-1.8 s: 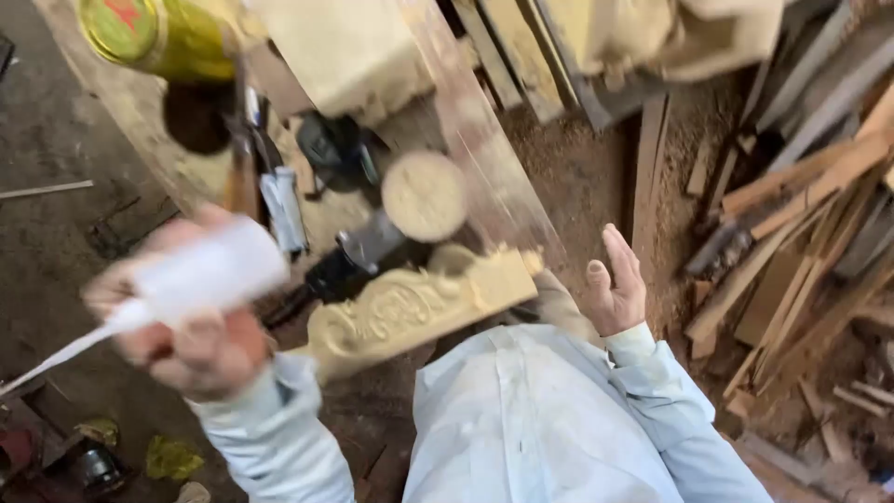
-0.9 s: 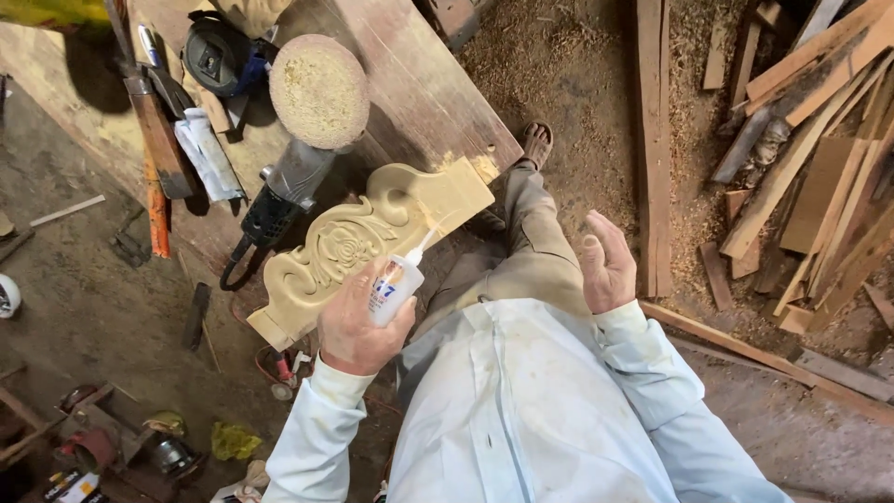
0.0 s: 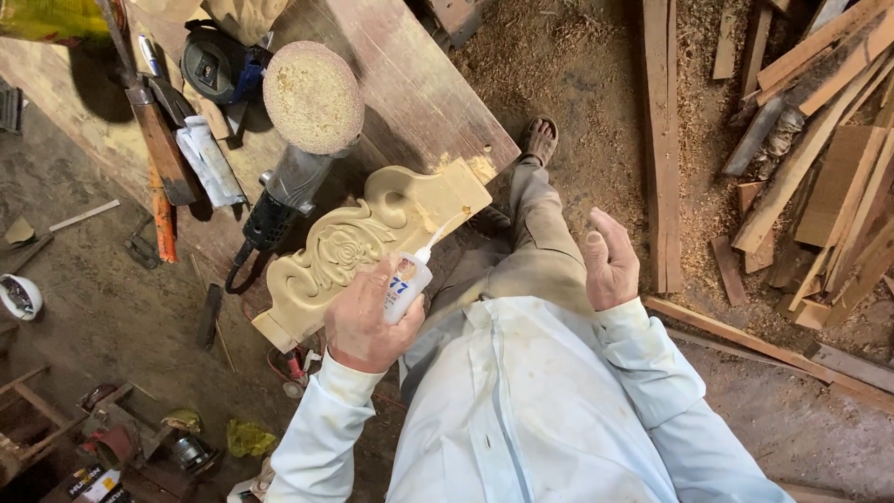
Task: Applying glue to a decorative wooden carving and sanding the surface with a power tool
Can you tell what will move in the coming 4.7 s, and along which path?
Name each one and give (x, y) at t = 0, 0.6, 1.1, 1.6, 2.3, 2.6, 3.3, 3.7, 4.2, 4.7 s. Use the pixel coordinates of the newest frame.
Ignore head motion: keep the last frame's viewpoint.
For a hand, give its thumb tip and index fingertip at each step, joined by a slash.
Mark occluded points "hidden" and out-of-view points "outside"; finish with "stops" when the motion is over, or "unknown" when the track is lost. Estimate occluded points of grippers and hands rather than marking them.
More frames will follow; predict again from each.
white glue bottle with blue 77 label: (405, 285) (408, 286) (407, 284) (398, 277) (395, 273) (397, 273) (387, 263) (381, 259) (388, 266) (388, 265)
left hand: (416, 295)/(394, 260) (417, 297)/(398, 259) (418, 296)/(399, 257) (411, 288)/(389, 248) (408, 282)/(387, 242) (410, 281)/(389, 242) (397, 270)/(373, 237) (391, 265)/(368, 229) (401, 270)/(377, 239) (399, 270)/(376, 239)

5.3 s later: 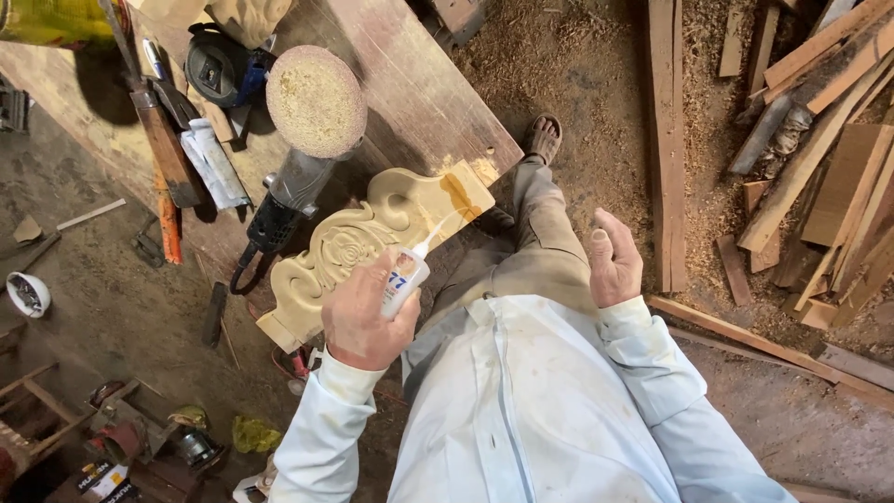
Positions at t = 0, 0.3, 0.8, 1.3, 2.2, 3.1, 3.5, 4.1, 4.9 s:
white glue bottle with blue 77 label: (402, 282) (403, 283) (359, 274) (370, 220) (421, 129) stops
wooden-handled chisel: (158, 129) (158, 129) (158, 129) (158, 129) (158, 129) (158, 129) (158, 129) (158, 129) (168, 99)
left hand: (415, 290)/(394, 255) (420, 289)/(398, 252) (381, 286)/(348, 249) (409, 221)/(362, 186) (363, 234)/(352, 207) (344, 277)/(331, 259) (349, 277)/(338, 258) (344, 276)/(336, 257) (198, 131)/(155, 122)
right hand: (599, 233)/(597, 213) (598, 231)/(596, 213) (605, 229)/(604, 209) (589, 211)/(585, 189) (438, 290)/(415, 255) (431, 259)/(438, 191) (449, 227)/(465, 161) (441, 257)/(446, 194) (476, 237)/(482, 170)

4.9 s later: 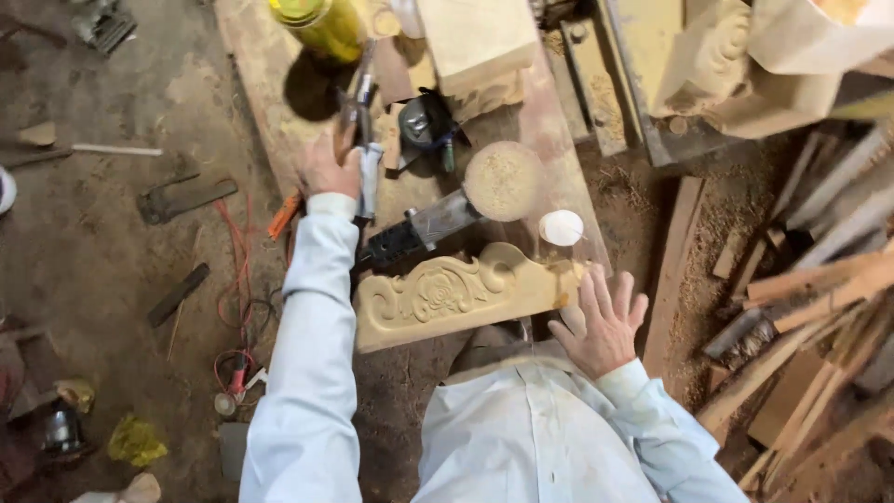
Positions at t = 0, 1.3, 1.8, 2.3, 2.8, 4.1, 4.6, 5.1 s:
wooden-handled chisel: (351, 119) (586, 295) (584, 289) (583, 320) (577, 326) (417, 318) (401, 339) (469, 332)
left hand: (355, 149)/(329, 129) (588, 290)/(591, 277) (586, 284)/(584, 267) (584, 315)/(579, 293) (581, 322)/(574, 300) (441, 342)/(435, 331) (433, 366)/(427, 345) (503, 321)/(488, 302)
right hand: (551, 325)/(585, 276) (547, 310)/(553, 252) (547, 309)/(553, 253) (554, 305)/(555, 253) (543, 301)/(554, 255) (511, 342)/(530, 295) (523, 328)/(554, 286) (513, 345)/(530, 296)

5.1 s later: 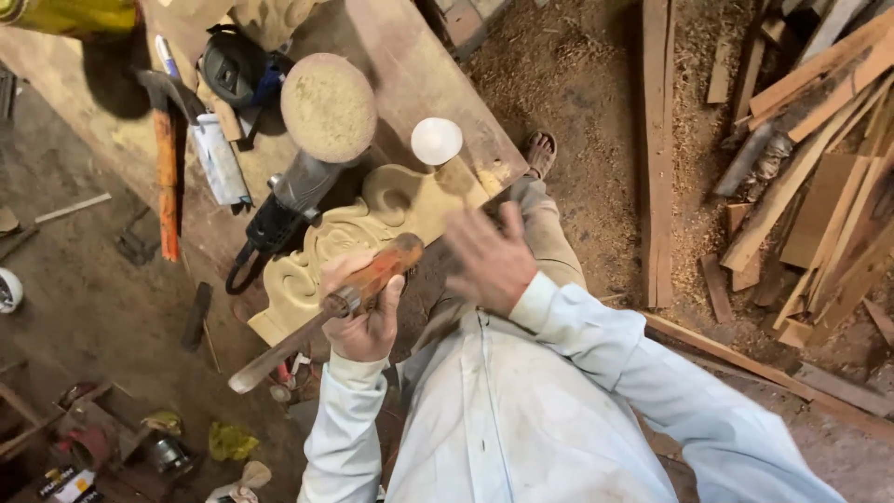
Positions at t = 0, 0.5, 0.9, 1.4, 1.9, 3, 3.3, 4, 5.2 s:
white glue bottle with blue 77 label: (436, 140) (436, 140) (436, 140) (436, 140) (436, 140) (435, 287) (420, 279) (420, 281) (432, 300)
wooden-handled chisel: (344, 299) (426, 263) (302, 277) (237, 183) (251, 169) (257, 187) stops
left hand: (394, 269)/(367, 255) (482, 235)/(462, 211) (384, 241)/(361, 225) (248, 222)/(220, 192) (248, 194)/(214, 174) (457, 288)/(413, 268) (437, 278)/(398, 260) (438, 280)/(401, 260) (453, 298)/(416, 278)
right hand: (448, 279)/(441, 223) (489, 238)/(509, 189) (470, 244)/(475, 190) (435, 244)/(449, 190) (418, 184)/(440, 95) (486, 285)/(476, 265) (496, 277)/(482, 260) (500, 268)/(486, 250) (510, 263)/(497, 243)

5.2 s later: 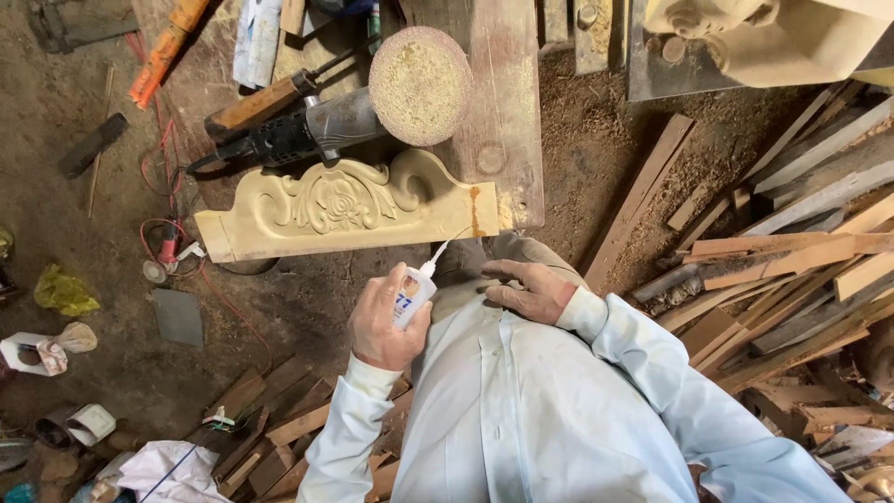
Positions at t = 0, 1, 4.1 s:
white glue bottle with blue 77 label: (409, 296) (180, 42) (189, 31)
left hand: (426, 302)/(402, 268) (201, 47)/(153, 23) (193, 68)/(134, 47)
right hand: (488, 294)/(482, 268) (656, 203)/(640, 203) unknown

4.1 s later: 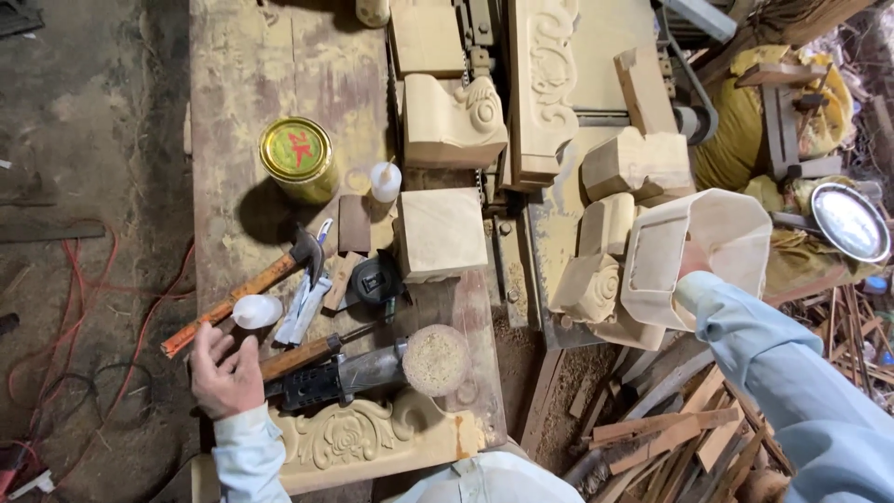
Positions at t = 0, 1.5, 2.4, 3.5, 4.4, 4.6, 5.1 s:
white glue bottle with blue 77 label: (256, 312) outside outside (244, 348) stops
left hand: (250, 337)/(208, 324) outside outside (363, 333)/(360, 331) (177, 299)/(176, 284) (230, 316)/(223, 293) (224, 306)/(217, 294)

